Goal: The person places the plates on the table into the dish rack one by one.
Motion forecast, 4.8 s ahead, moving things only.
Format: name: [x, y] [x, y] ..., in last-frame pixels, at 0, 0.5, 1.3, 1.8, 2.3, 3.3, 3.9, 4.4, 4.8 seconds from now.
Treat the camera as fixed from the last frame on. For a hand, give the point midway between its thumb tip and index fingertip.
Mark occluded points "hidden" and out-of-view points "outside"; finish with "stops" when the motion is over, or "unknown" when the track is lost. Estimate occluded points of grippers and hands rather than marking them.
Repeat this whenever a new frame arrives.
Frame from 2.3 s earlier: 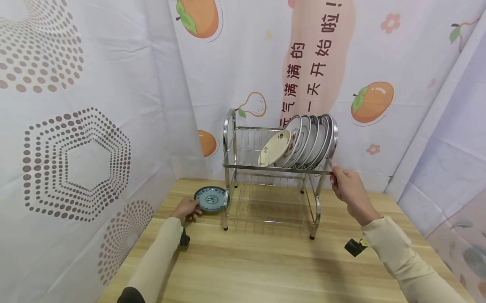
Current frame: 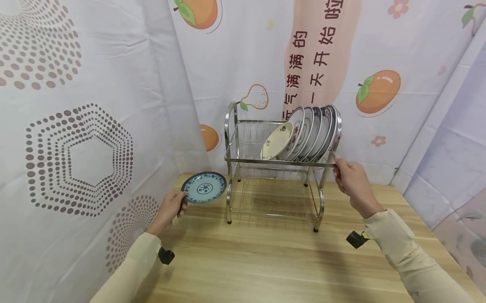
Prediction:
blue floral patterned plate: [204, 188] [207, 191] [213, 195] [221, 197] [229, 200] [249, 204] [256, 205] [260, 208] [264, 207]
left hand: [182, 199] [183, 202] [189, 205] [196, 205] [205, 208] [224, 209] [230, 209] [235, 212] [236, 208]
right hand: [335, 166] [336, 166] [336, 167] [335, 166] [336, 166] [328, 182] [287, 215] [284, 219] [287, 219]

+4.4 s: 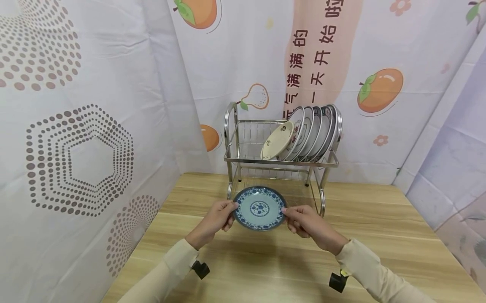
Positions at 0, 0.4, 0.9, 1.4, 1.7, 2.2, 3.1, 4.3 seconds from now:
blue floral patterned plate: [260, 208] [264, 208] [268, 211] [271, 213] [272, 212] [270, 206] [273, 169] [274, 138]
left hand: [235, 212] [235, 208] [220, 172] [224, 160] stops
right hand: [284, 220] [286, 220] [292, 222] [294, 223] [295, 222] [298, 213] [306, 174] [296, 140]

